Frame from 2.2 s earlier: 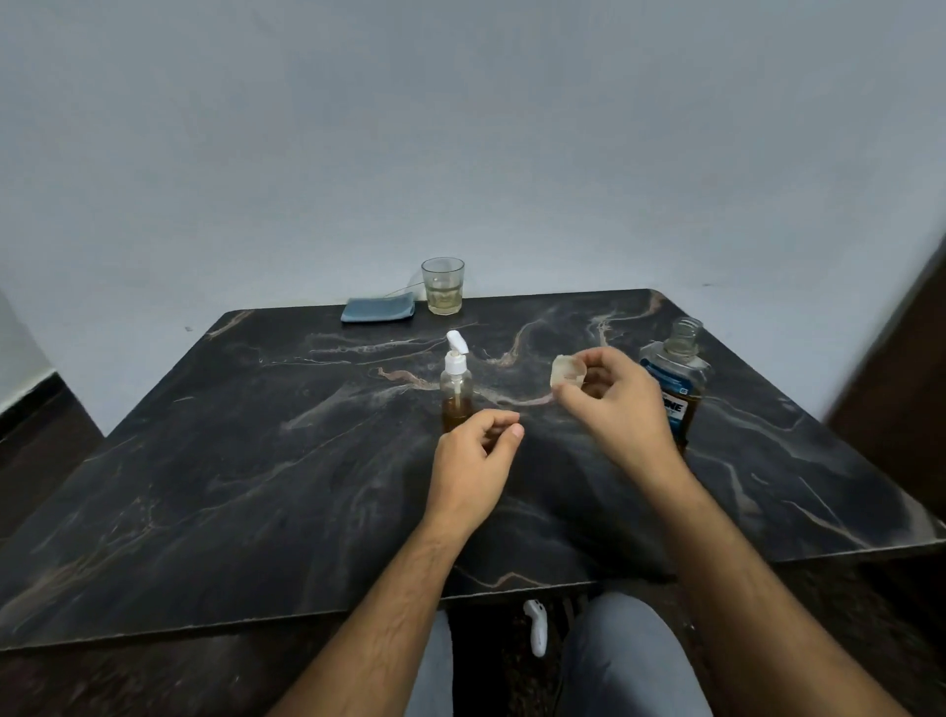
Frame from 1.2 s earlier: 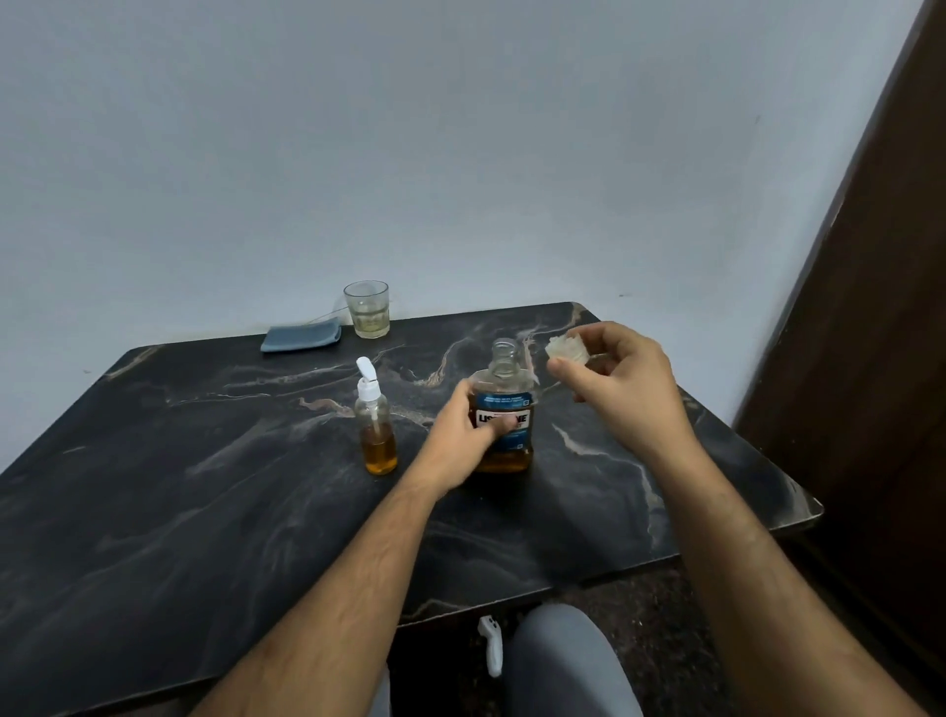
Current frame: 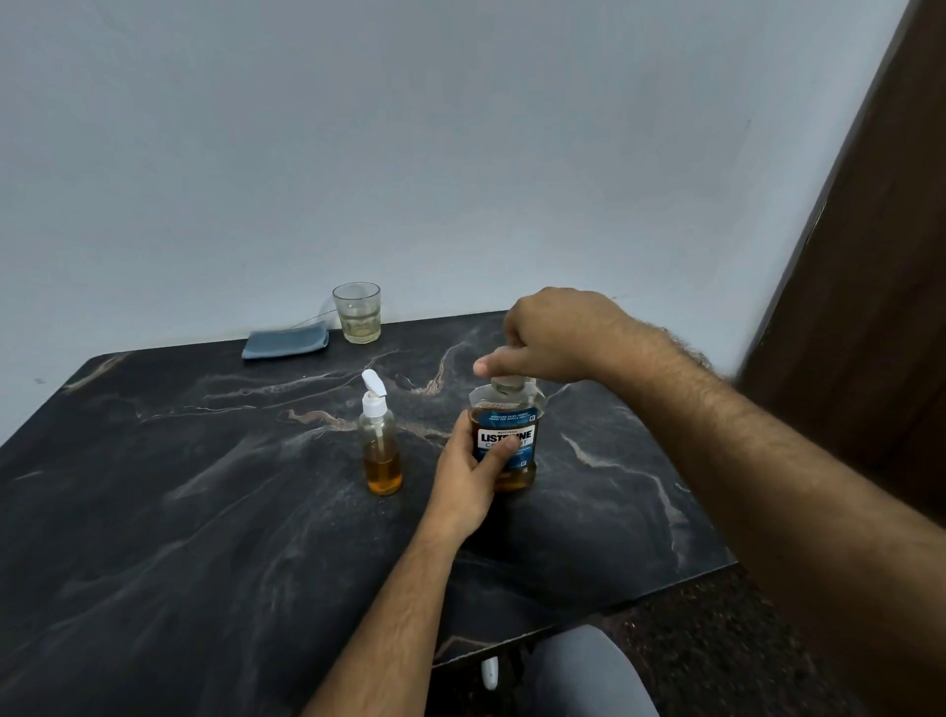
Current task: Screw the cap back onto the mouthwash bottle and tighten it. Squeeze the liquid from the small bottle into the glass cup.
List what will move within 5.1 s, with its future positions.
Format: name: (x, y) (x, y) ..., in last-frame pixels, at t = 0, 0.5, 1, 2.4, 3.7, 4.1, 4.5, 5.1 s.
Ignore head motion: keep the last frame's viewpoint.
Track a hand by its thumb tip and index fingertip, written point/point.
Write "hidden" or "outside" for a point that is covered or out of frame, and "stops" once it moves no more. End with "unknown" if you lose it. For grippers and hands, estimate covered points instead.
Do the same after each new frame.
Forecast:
translucent mouthwash cap: (508, 373) (509, 366) (506, 370) (507, 367) (621, 336) stops
Listerine mouthwash bottle: (506, 432) (505, 431) (505, 432) (505, 435) (608, 397) stops
small pump bottle: (380, 444) (380, 444) (380, 444) (380, 444) (380, 444) (380, 444) (380, 444) (448, 382)
left hand: (516, 432)/(503, 405) (515, 431)/(503, 406) (515, 432)/(503, 407) (477, 435)/(479, 417) (576, 425)/(573, 381) (495, 459)/(498, 430) (298, 475)/(312, 459) (323, 410)/(327, 399)
right hand: (474, 364)/(524, 353) (490, 358)/(493, 335) (468, 354)/(525, 365) (516, 466)/(517, 437) (614, 418)/(640, 401) (527, 440)/(538, 436) (435, 462)/(440, 434) (426, 392)/(450, 385)

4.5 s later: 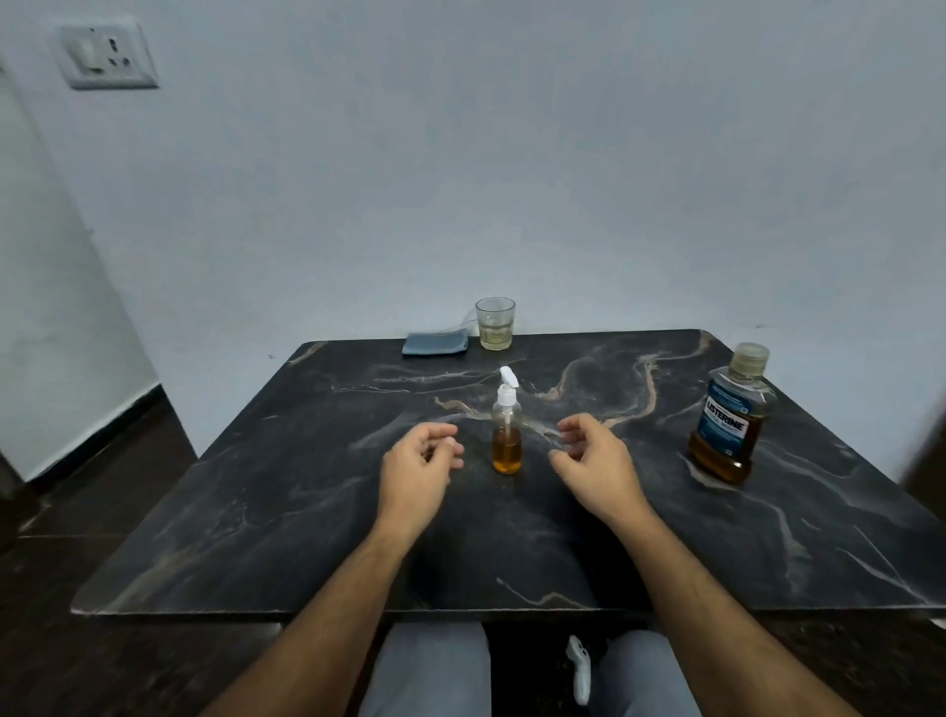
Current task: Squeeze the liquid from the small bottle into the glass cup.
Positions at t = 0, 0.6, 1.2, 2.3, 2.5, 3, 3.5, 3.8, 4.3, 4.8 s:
small pump bottle: (507, 429) (569, 388) (581, 382) (579, 398) (590, 426) (589, 429) (575, 444) stops
clear glass cup: (495, 324) (495, 324) (497, 318) (495, 390) (509, 421) (513, 431) stops
left hand: (444, 441)/(455, 431) (463, 399)/(467, 390) (517, 320)/(465, 305) (517, 396)/(477, 362) (529, 435)/(489, 391) (535, 453)/(496, 398) stops
right hand: (551, 453)/(557, 431) (548, 395)/(570, 391) (554, 385)/(574, 373) (558, 392)/(584, 387) (563, 415)/(589, 392) (564, 408)/(579, 386) (535, 430)/(543, 363) (543, 423)/(538, 375) (542, 429)/(537, 379) (535, 428)/(538, 393)

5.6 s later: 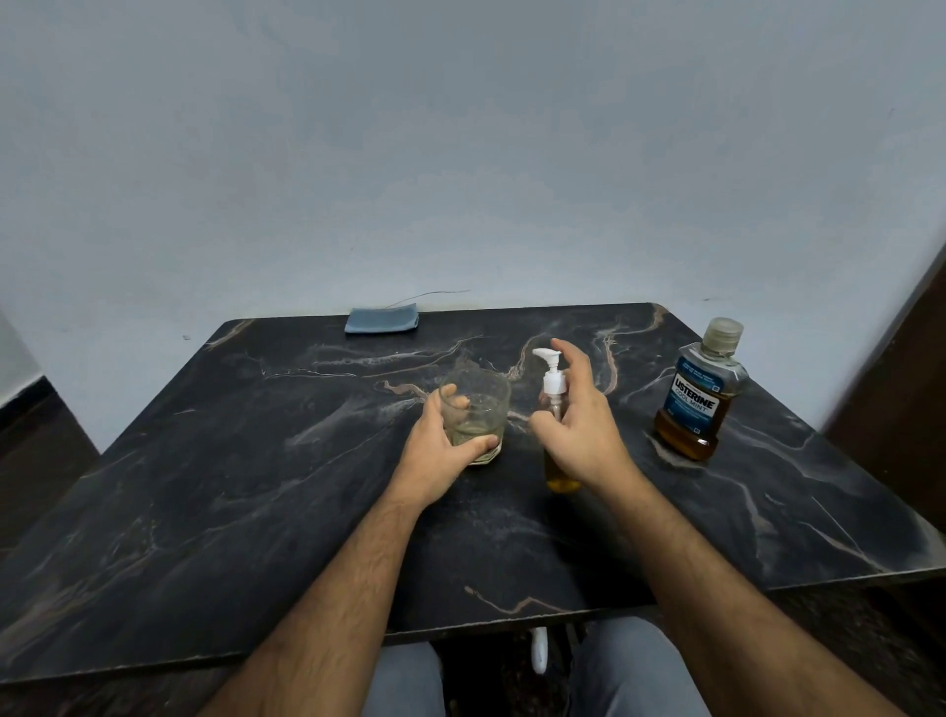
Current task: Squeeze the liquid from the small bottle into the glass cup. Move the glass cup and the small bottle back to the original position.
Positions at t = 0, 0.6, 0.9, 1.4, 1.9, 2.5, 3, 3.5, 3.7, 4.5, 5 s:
small pump bottle: (557, 423) (575, 426) (574, 426) (567, 402) (540, 336) (508, 294) (500, 286) stops
clear glass cup: (476, 417) (475, 416) (475, 415) (474, 415) (451, 345) (447, 301) stops
left hand: (499, 442)/(458, 387) (500, 442)/(455, 387) (504, 444)/(448, 383) (499, 439)/(454, 381) (473, 362)/(431, 322) (466, 311)/(429, 288) (467, 306)/(431, 284) (466, 308)/(421, 283) (463, 312)/(437, 291) (563, 390)/(558, 369) (657, 403)/(651, 366)
right hand: (537, 415)/(547, 341) (548, 416)/(590, 341) (551, 451)/(563, 395) (546, 427)/(572, 398) (520, 353)/(544, 332) (493, 303)/(514, 291) (488, 296)/(506, 286) (482, 304)/(514, 282) (487, 310)/(538, 290) (627, 393)/(636, 397) (701, 424)/(731, 403)

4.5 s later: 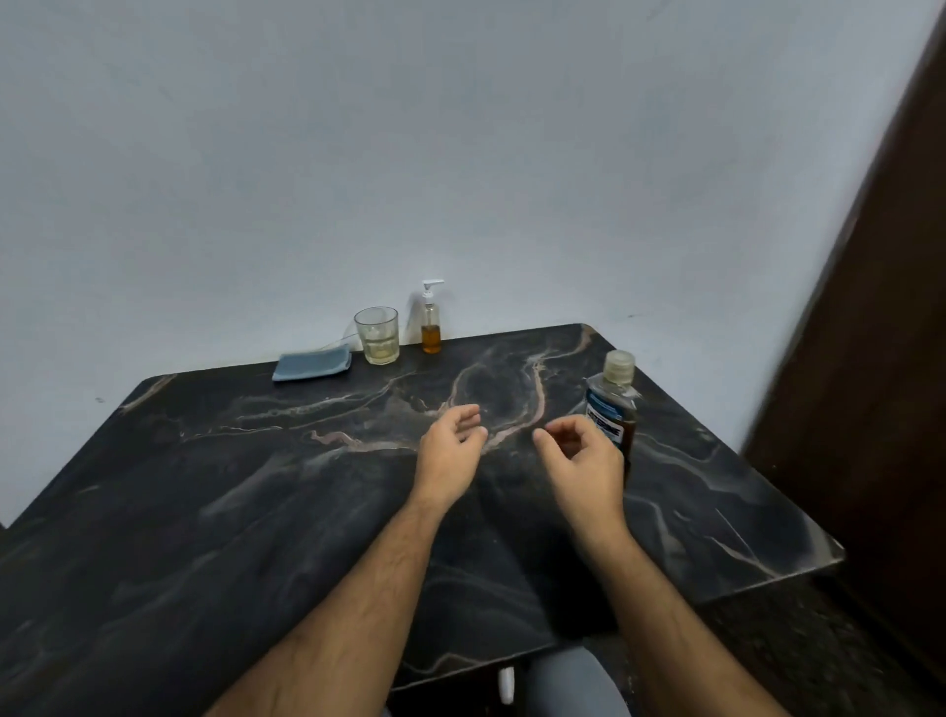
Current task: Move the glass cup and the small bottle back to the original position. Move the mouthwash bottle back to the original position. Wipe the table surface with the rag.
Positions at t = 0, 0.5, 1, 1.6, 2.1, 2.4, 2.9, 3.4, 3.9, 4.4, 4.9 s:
translucent mouthwash cap: (619, 367) (619, 367) (620, 366) (533, 334) (490, 287) (480, 275) stops
Listerine mouthwash bottle: (610, 417) (607, 424) (606, 424) (527, 388) (490, 328) (482, 312) stops
folded blue rag: (312, 364) (312, 364) (312, 364) (312, 364) (312, 364) (312, 364) (312, 364) (312, 364) (312, 364) (308, 362) (353, 384)
left hand: (482, 430)/(478, 407) (571, 434)/(566, 397) (579, 436)/(586, 406) (478, 406)/(466, 383) (412, 397)/(392, 372) (412, 397)/(394, 374) (413, 395)/(394, 373) (402, 390)/(389, 373) (264, 368)/(257, 367) (276, 367)/(277, 378) (297, 401)/(296, 389)
right hand: (536, 431)/(543, 435) (611, 451)/(637, 429) (615, 444)/(624, 428) (532, 401)/(536, 377) (493, 338)/(501, 323) (487, 321)/(493, 309) (487, 320)/(488, 307) (476, 348)/(482, 337) (345, 359)/(355, 356) (340, 360)/(339, 365) (378, 399)/(377, 377)

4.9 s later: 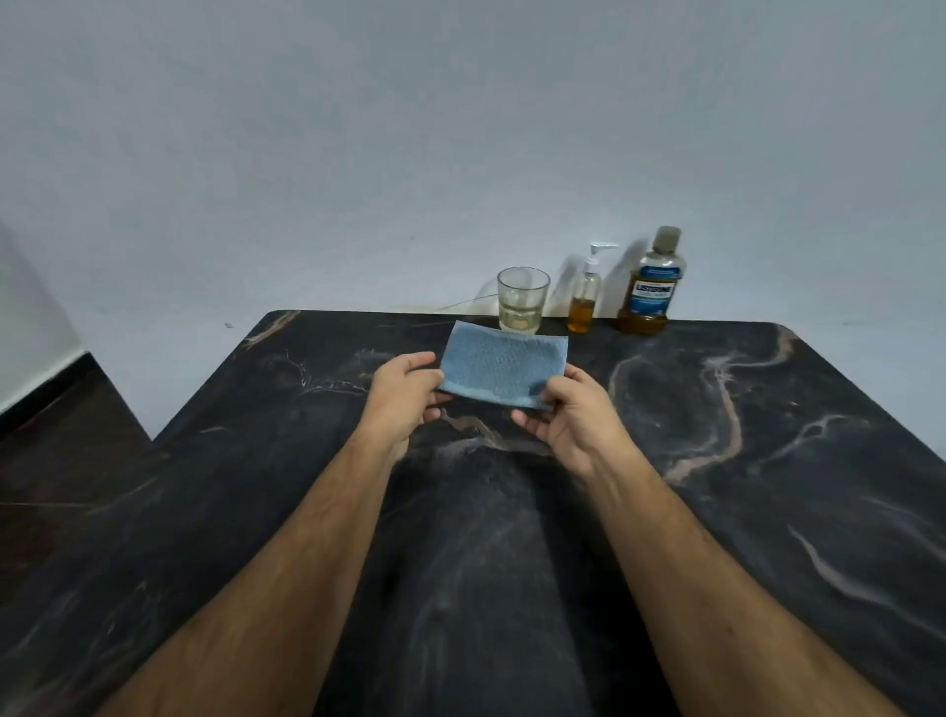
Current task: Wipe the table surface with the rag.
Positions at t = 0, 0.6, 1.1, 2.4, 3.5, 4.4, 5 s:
folded blue rag: (503, 365) (617, 611) outside (329, 604) (516, 512) (585, 710) (713, 716)
left hand: (436, 375)/(433, 358) (407, 548)/(417, 522) (335, 586)/(308, 526) (229, 556)/(224, 517) (244, 557)/(239, 521) (356, 520)/(347, 486) (394, 490)/(385, 461)
right hand: (537, 392)/(537, 363) (660, 613)/(652, 615) outside outside/(290, 581) (452, 550)/(486, 484) outside/(532, 640) outside/(654, 640)

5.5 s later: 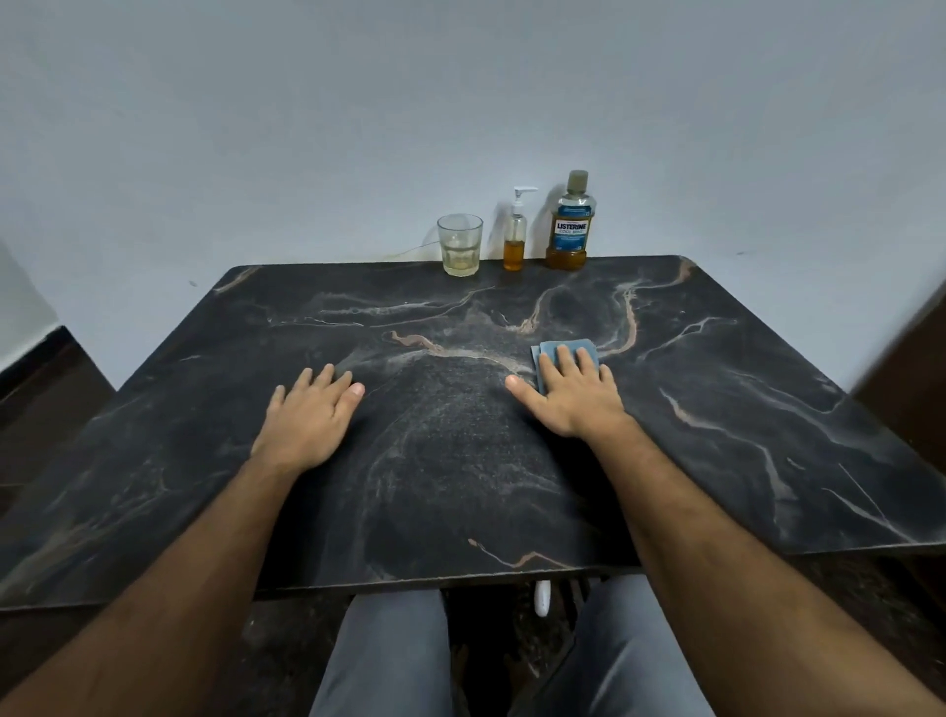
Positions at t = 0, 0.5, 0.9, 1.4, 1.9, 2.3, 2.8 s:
folded blue rag: (566, 365) (454, 348) (388, 428) (422, 510) (427, 543) (467, 397) (409, 314)
left hand: (353, 385)/(346, 371) (322, 363)/(331, 353) (301, 350)/(325, 350) (309, 365)/(332, 365) (347, 389)/(403, 416) (410, 391)/(422, 400) (366, 320)/(371, 321)
right hand: (510, 378)/(545, 352) (399, 370)/(435, 338) (347, 483)/(364, 420) (435, 586)/(382, 493) (439, 533)/(407, 519) (489, 382)/(491, 369) (452, 320)/(471, 307)

